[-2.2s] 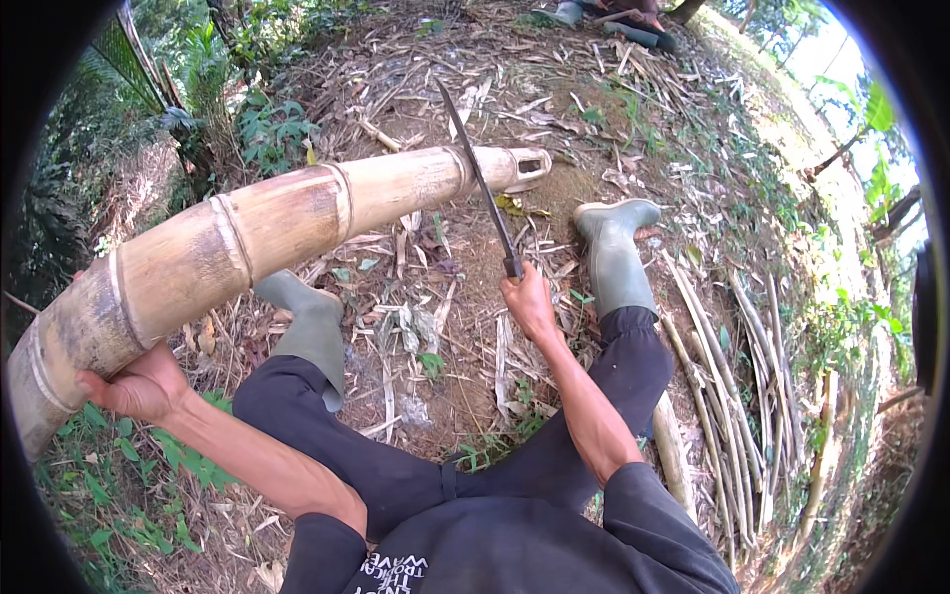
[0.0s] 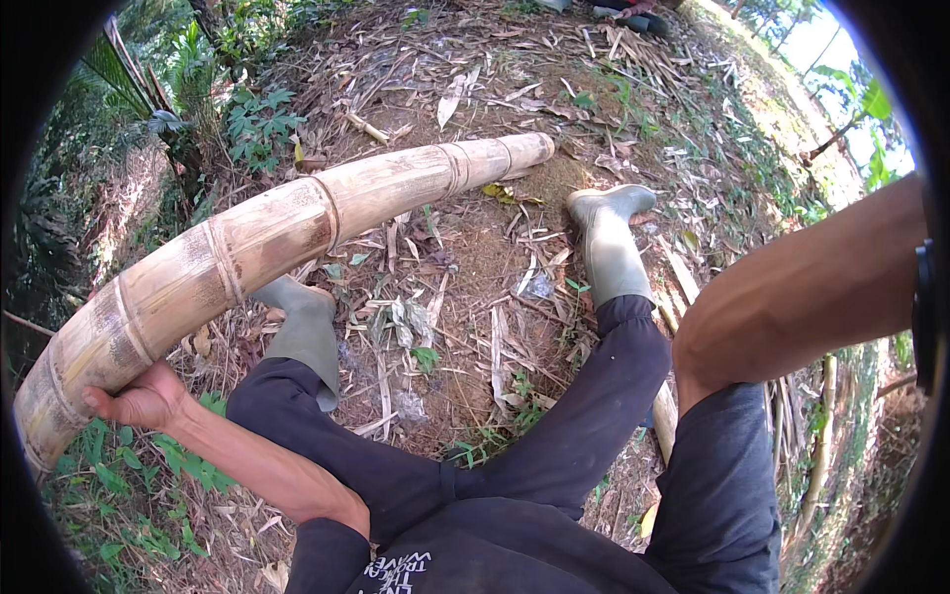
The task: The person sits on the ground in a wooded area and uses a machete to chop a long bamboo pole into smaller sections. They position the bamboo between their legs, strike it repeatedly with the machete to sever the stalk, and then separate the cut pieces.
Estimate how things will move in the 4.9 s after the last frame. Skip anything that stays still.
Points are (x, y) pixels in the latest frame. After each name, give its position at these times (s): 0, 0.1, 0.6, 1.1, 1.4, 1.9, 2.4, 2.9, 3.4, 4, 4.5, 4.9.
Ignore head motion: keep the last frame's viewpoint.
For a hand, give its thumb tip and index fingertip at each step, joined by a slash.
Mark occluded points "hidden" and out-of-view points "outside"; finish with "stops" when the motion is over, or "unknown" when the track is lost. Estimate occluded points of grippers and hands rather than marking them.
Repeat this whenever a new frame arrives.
thick bamboo pole: (297, 220) (317, 205) (312, 199) (315, 199) (310, 197) (320, 179) (324, 190) (282, 226) (308, 228) (339, 223) (335, 224) (345, 206)
machete with wooden handle: hidden hidden (496, 211) (508, 221) (566, 138) (526, 196) (503, 197) (494, 215) (481, 219) (477, 225) (479, 232) (488, 232)
left hand: (87, 391)/(73, 340) (86, 375)/(76, 311) (77, 325)/(78, 316) (90, 344)/(84, 307) (90, 342)/(86, 295) (83, 344)/(75, 286) (90, 301)/(98, 284) (131, 316)/(132, 296) (131, 332)/(136, 307) (133, 338)/(137, 321) (133, 334)/(138, 322) (111, 350)/(111, 326)
right hand: (796, 159)/(791, 108) (579, 218)/(583, 208) (494, 275)/(507, 274) (491, 275)/(494, 278) (557, 236)/(563, 217) (541, 253)/(543, 251) (497, 270)/(505, 268) (490, 291)/(494, 281) (479, 294)/(488, 287) (478, 298)/(490, 296) (483, 287)/(497, 286) (488, 292)/(494, 282)

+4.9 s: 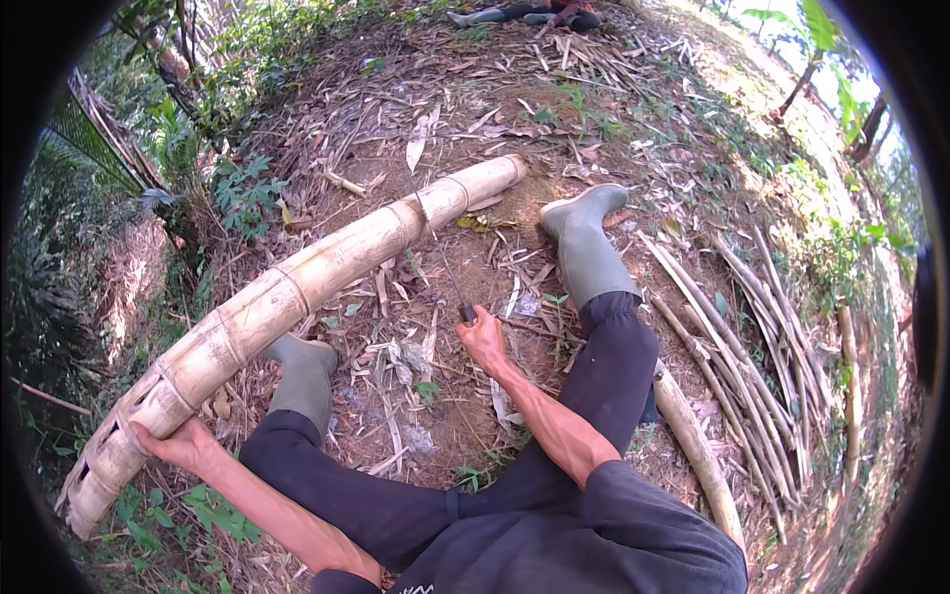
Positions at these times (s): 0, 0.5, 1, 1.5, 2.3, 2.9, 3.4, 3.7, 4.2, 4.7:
thick bamboo pole: (312, 275) (339, 200) (375, 228) (421, 290) (424, 290) (441, 267) (426, 285) (421, 286) stops
machete with wooden handle: (448, 270) (498, 219) (518, 247) (516, 301) (492, 276) (561, 259) (535, 277) (550, 269) (555, 281) (619, 257)
left hand: (130, 426)/(127, 407) (54, 453)/(47, 388) (192, 304)/(198, 293) (275, 363)/(288, 362) (215, 267)/(224, 260) (422, 306)/(409, 265) (443, 303)/(426, 267) (462, 308)/(447, 290) (199, 334)/(206, 318) (352, 359)/(360, 387)
right hand: (459, 326)/(465, 315) (499, 288)/(502, 282) (523, 294)/(530, 286) (509, 323)/(515, 321) (501, 324)/(509, 325) (563, 331)/(566, 322) (541, 336)/(544, 339) (547, 326)/(547, 328) (548, 321)/(550, 328) (596, 307)/(593, 308)

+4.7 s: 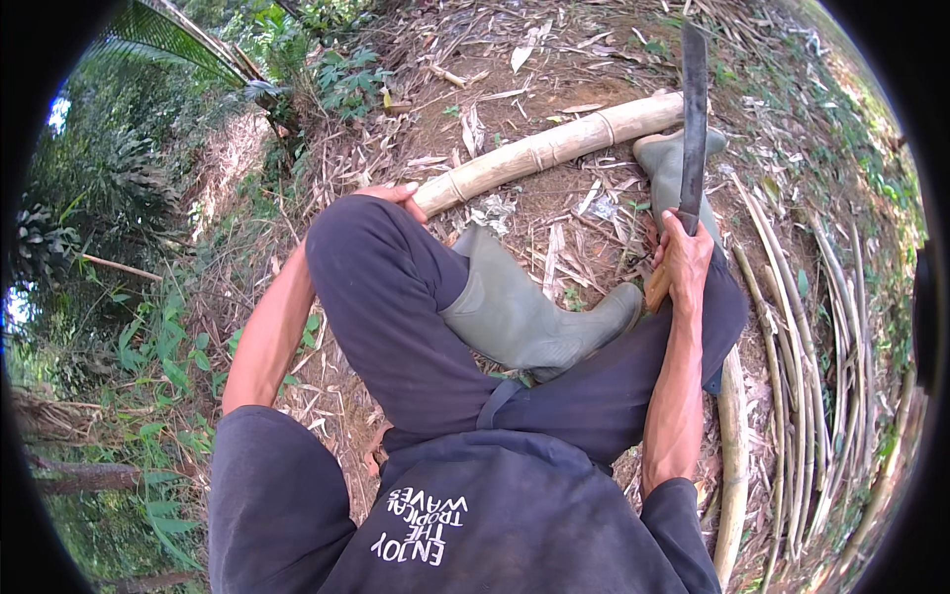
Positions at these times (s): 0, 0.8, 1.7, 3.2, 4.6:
thick bamboo pole: (490, 169) (516, 181) (516, 202) stops
machete with wooden handle: (693, 163) (632, 156) (541, 166) (636, 44) (551, 82)
left hand: (396, 195)/(397, 224) (483, 199)/(480, 159) (465, 208)/(462, 173) stops
right hand: (661, 208)/(659, 213) (619, 215)/(620, 224) (548, 201)/(558, 213) (569, 92)/(571, 97) (554, 138)/(561, 147)

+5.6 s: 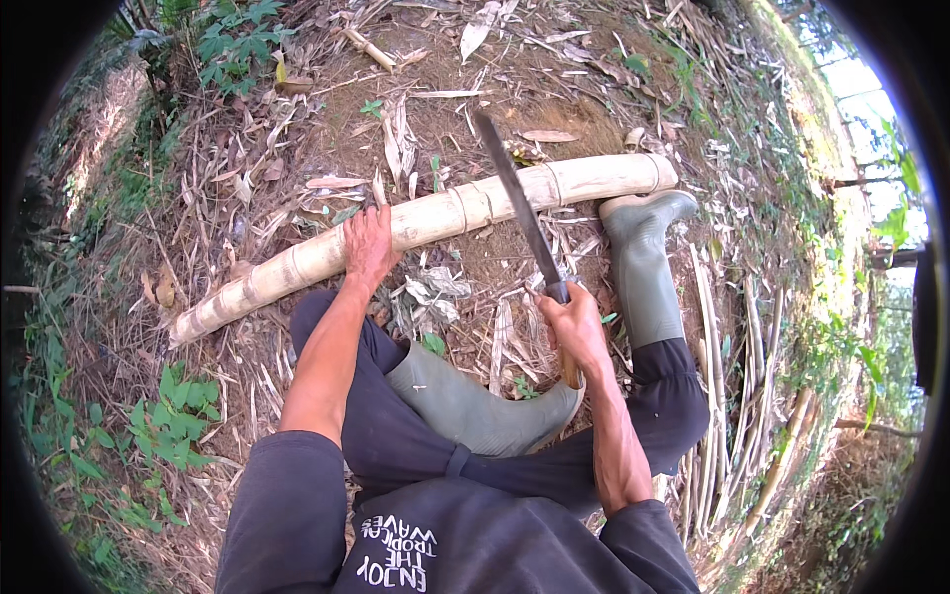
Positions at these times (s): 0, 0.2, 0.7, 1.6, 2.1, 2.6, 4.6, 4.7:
machete with wooden handle: (531, 230) (794, 237) (507, 234) (499, 234) (533, 220) (507, 241) (824, 240) (850, 276)
right hand: (541, 296)/(547, 296) (691, 250)/(677, 229) (511, 299)/(518, 309) (510, 295)/(517, 303) (541, 287)/(547, 288) (514, 291)/(518, 299) (750, 208)/(736, 202) (783, 217)/(765, 209)

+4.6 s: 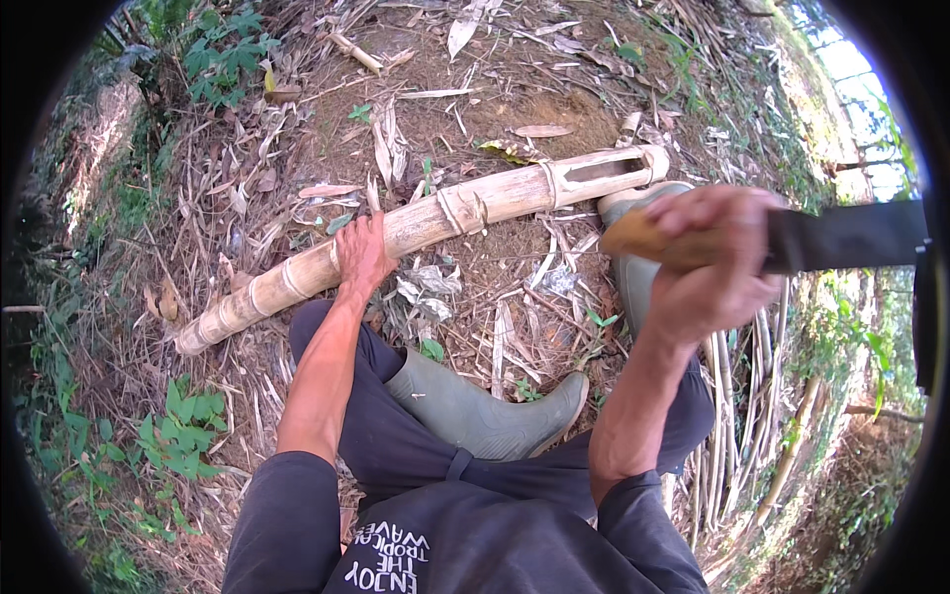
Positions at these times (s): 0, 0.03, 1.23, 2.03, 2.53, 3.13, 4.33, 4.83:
machete with wooden handle: (831, 238) (860, 278) (495, 244) (506, 249) (851, 272) (579, 157) (501, 256) (707, 263)
right hand: (749, 204)/(734, 197) (785, 213)/(766, 204) (509, 314)/(512, 321) (516, 287)/(515, 293) (771, 226)/(754, 228) (552, 268)/(563, 273) (510, 317)/(510, 321) (620, 298)/(612, 290)

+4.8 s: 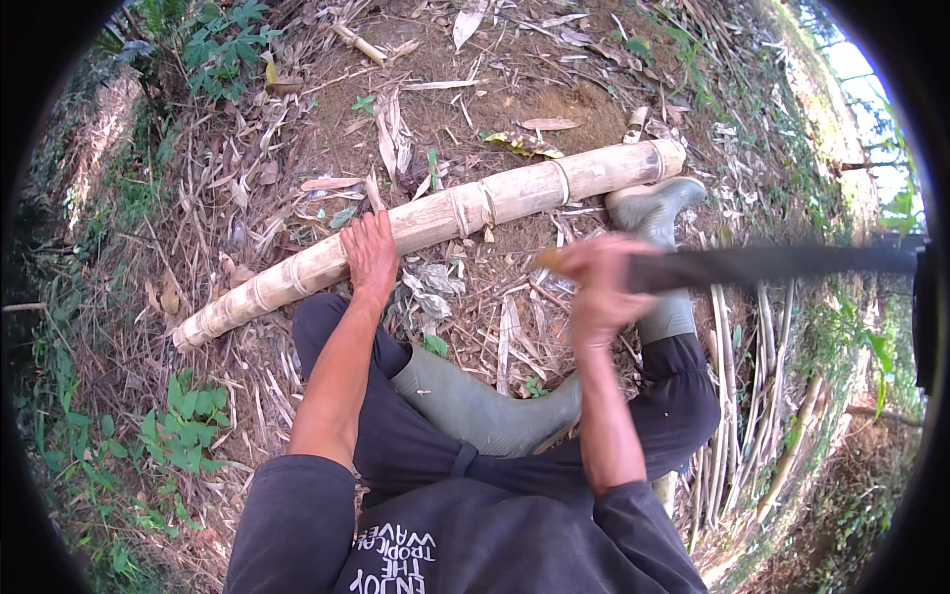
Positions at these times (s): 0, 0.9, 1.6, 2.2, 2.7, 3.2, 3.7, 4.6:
machete with wooden handle: (720, 267) (890, 321) (864, 286) (519, 242) (841, 391) (507, 241) (504, 244) (501, 257)
right hand: (631, 299)/(624, 291) (850, 256)/(830, 228) (793, 237)/(780, 223) (530, 314)/(540, 320) (733, 281)/(708, 276) (508, 300)/(522, 316) (505, 302)/(519, 303) (575, 292)/(606, 264)

